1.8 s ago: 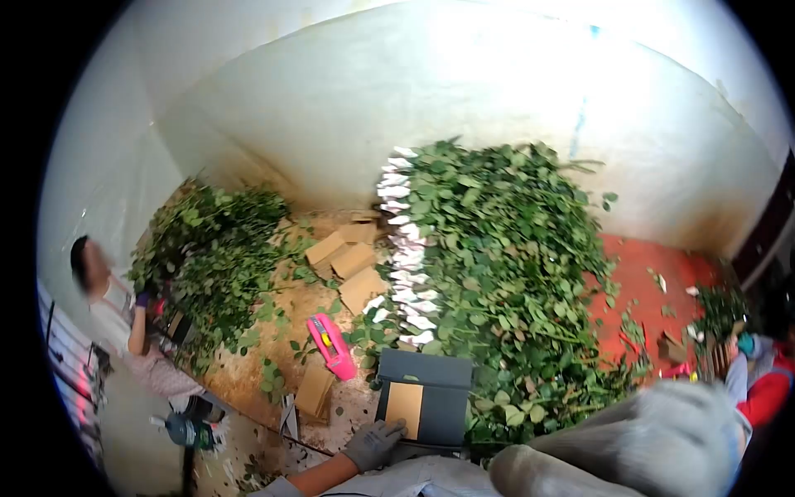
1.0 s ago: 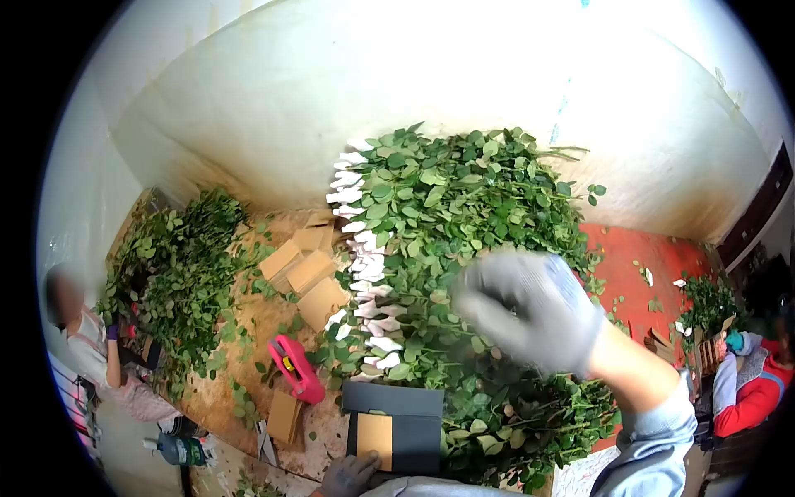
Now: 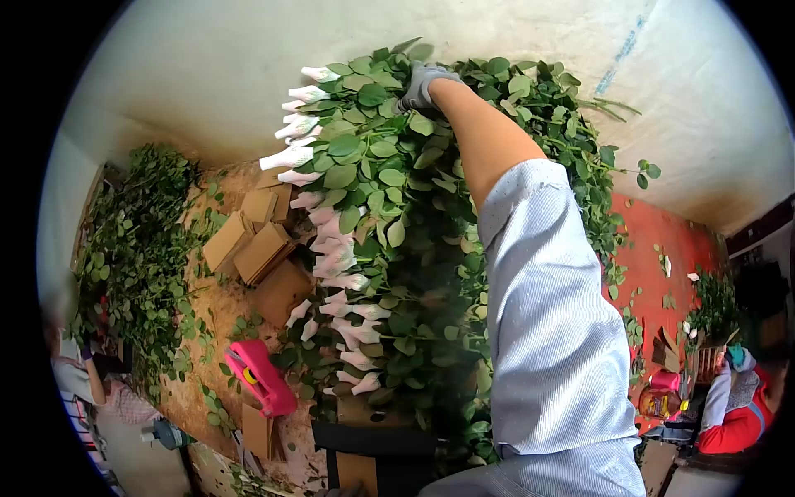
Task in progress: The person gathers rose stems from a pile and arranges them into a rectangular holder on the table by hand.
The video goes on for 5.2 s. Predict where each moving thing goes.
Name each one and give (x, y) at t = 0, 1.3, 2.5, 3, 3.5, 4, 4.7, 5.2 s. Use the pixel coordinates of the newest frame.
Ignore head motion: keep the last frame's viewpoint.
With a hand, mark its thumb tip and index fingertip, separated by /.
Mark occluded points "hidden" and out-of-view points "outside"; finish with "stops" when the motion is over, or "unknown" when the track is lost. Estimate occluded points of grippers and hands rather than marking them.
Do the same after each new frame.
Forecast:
bunch of leafy rose stems: (416, 97) (487, 267) hidden hidden hidden hidden hidden hidden
rose stem with yellowish leaves: hidden hidden hidden hidden (499, 226) (501, 234) (439, 491) outside
white mesh bud sleeve: hidden hidden hidden hidden hidden (373, 241) (315, 472) (333, 483)
right hand: (398, 107)/(418, 71) (446, 292)/(452, 224) (363, 492)/(362, 478) (346, 487)/(344, 473) (518, 203)/(528, 181) (516, 253)/(514, 238) outside/(464, 495) outside/(399, 495)

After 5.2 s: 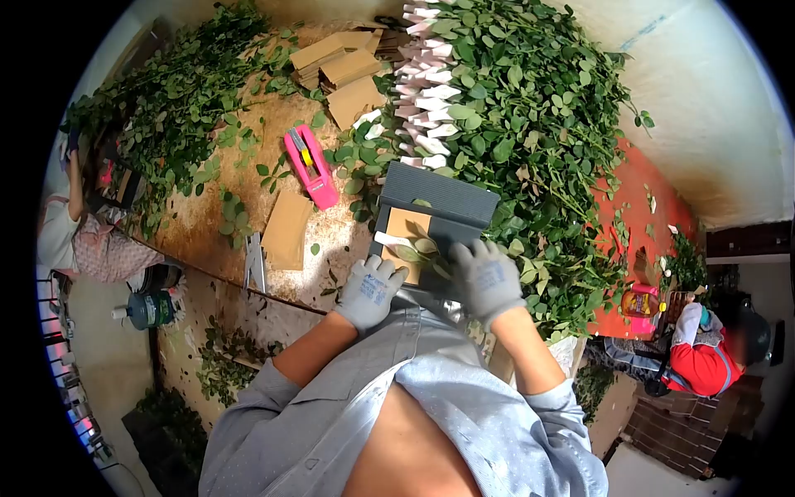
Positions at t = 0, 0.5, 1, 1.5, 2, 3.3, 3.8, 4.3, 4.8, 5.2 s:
rose stem with yellowish leaves: (478, 263) (470, 276) (471, 276) (470, 277) (478, 282) (478, 297) (473, 296) (458, 294) (471, 300) (469, 297)
bunch of leafy rose stems: hidden hidden hidden hidden hidden hidden hidden (524, 117) (514, 184) (549, 130)
white mesh bud sleeve: (390, 240) (390, 270) (364, 268) hidden hidden hidden hidden hidden hidden hidden
left hand: (388, 290)/(401, 274) (377, 284)/(390, 272) (351, 266)/(346, 260) (275, 315)/(273, 307) (376, 261)/(385, 249) (388, 288)/(397, 279) (387, 290)/(394, 282) (382, 288)/(389, 281) (388, 290)/(395, 282) (387, 294)/(397, 282)
right hand: (459, 267)/(459, 254) (410, 271)/(408, 263) (413, 278)/(405, 265) (407, 275)/(401, 272) (405, 275)/(397, 268) (523, 177)/(525, 171) (514, 182)/(513, 177) (496, 98)/(514, 85) (503, 178)/(503, 176) (545, 125)/(546, 115)

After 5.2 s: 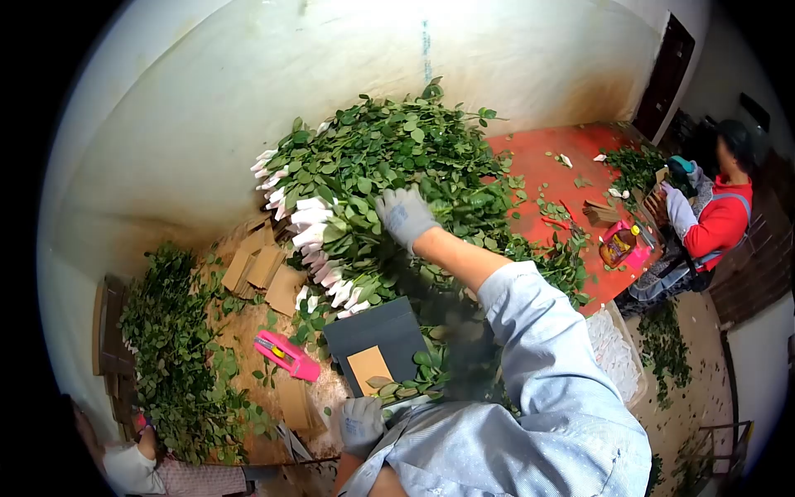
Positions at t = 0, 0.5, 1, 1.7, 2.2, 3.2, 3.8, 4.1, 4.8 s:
rose stem with yellowish leaves: (441, 379) (440, 378) (440, 378) (442, 379) (442, 378) hidden hidden hidden (440, 395)
bunch of leafy rose stems: (397, 221) (409, 256) hidden hidden hidden hidden hidden hidden hidden
bunch of leafy rose stems: hidden hidden hidden hidden (401, 228) (347, 162) (368, 210) stops
right hand: (392, 221)/(387, 213) (417, 282)/(406, 271) (419, 273)/(405, 258) (398, 244)/(399, 242) (404, 241)/(399, 228) (340, 155)/(341, 151) (358, 220)/(352, 213) (383, 130)/(384, 121) (414, 110)/(405, 101)

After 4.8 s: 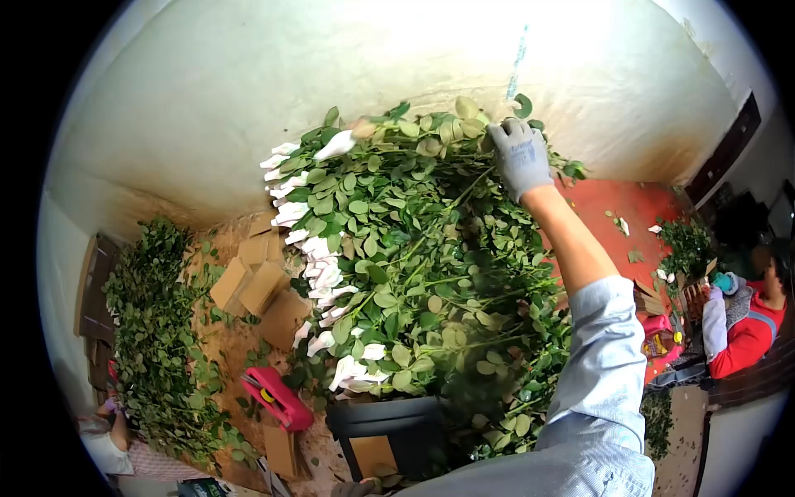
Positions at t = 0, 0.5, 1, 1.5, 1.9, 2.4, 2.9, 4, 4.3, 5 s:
rose stem with yellowish leaves: (441, 478) (454, 465) (453, 476) (443, 477) (453, 478) (456, 469) (457, 466) (440, 480) (439, 479) (449, 483)
rose stem with pale leaves: (460, 130) (431, 343) (451, 341) (441, 366) (428, 373) (428, 373) (428, 373) hidden hidden hidden
leafy rose stem with pink bud: hidden hidden hidden hidden hidden (414, 232) (418, 222) (557, 123) (644, 202) (739, 240)
right hand: (501, 148)/(491, 132) (478, 337)/(467, 323) (474, 337)/(470, 325) (476, 381)/(470, 370) (441, 251)/(437, 238) (413, 229)/(416, 209) (408, 228)/(412, 209) (590, 200)/(580, 176) (640, 234)/(632, 204) (716, 247)/(729, 223)

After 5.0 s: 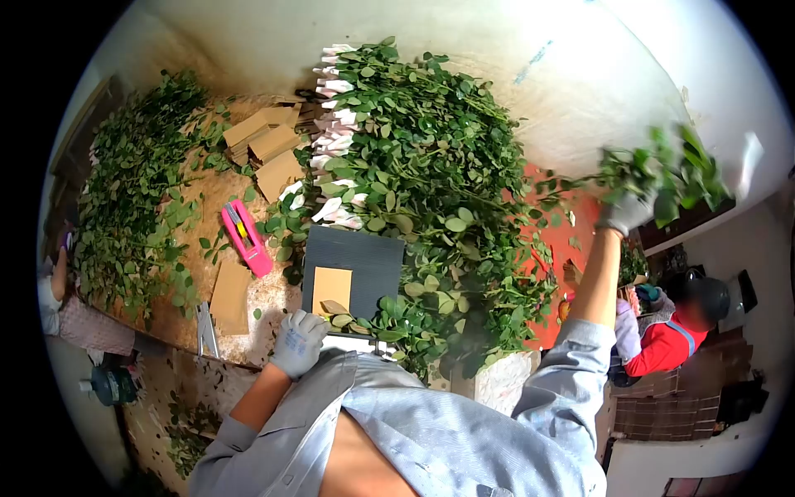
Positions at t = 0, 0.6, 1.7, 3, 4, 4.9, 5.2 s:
rose stem with yellowish leaves: (397, 329) (402, 330) (376, 328) (384, 324) (395, 338) (391, 332) (390, 333)
leafy rose stem with pink bud: (646, 176) (624, 199) (405, 306) (388, 312) (403, 319) stops
long leafy rose stem: hidden hidden hidden hidden (429, 230) (435, 152) (452, 222)
white mesh bud sleeve: (748, 164) (725, 252) (323, 294) (287, 310) (270, 292) stops
white mesh bud sleeve: hidden hidden hidden hidden hidden (320, 96) (352, 207)
left hand: (320, 337)/(326, 329) (322, 336)/(326, 331) (319, 338)/(322, 331) (285, 320)/(284, 307) (322, 333)/(329, 322) stops
right hand: (628, 175)/(639, 165) (612, 194)/(617, 186) (420, 315)/(418, 305) (339, 311)/(329, 302) (417, 247)/(416, 237) (475, 174)/(470, 156) (501, 240)/(496, 225)

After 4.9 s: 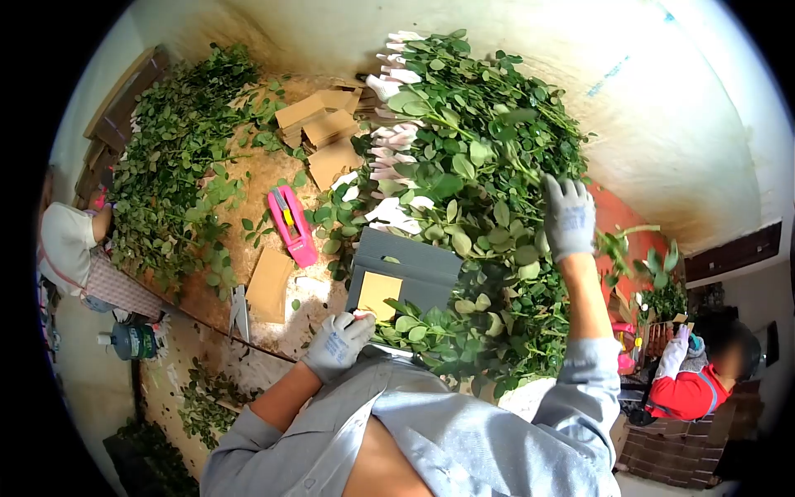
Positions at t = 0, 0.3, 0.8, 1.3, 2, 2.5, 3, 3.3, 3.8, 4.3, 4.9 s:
rose stem with yellowish leaves: (435, 350) (434, 350) (436, 347) (430, 346) (409, 341) (409, 341) (417, 344) (421, 346) (429, 345) (430, 342) hidden
long leafy rose stem: (509, 168) (515, 244) (509, 292) (468, 320) (451, 317) (453, 317) (458, 315) (448, 322) (458, 325) (456, 321) hidden
white mesh bud sleeve: (385, 87) (410, 208) (359, 264) (373, 290) (365, 303) (319, 270) (338, 272) stops
left hand: (363, 342)/(370, 332) (360, 344)/(369, 332) (360, 347)/(369, 333) (359, 343)/(369, 332) (358, 311)/(363, 294) (319, 285)/(318, 277) (364, 342)/(379, 315) (365, 344)/(377, 317) (363, 344)/(375, 319) (361, 341)/(373, 319) (352, 338)/(368, 322)
right hand: (549, 199)/(547, 179) (563, 272)/(560, 255) (560, 306)/(554, 287) (493, 330)/(492, 309) (389, 308)/(381, 292) (390, 306)/(380, 291) (389, 310)/(379, 297) (423, 203)/(422, 184) (474, 182)/(471, 175) (494, 219)/(493, 214) (481, 77)/(485, 65)

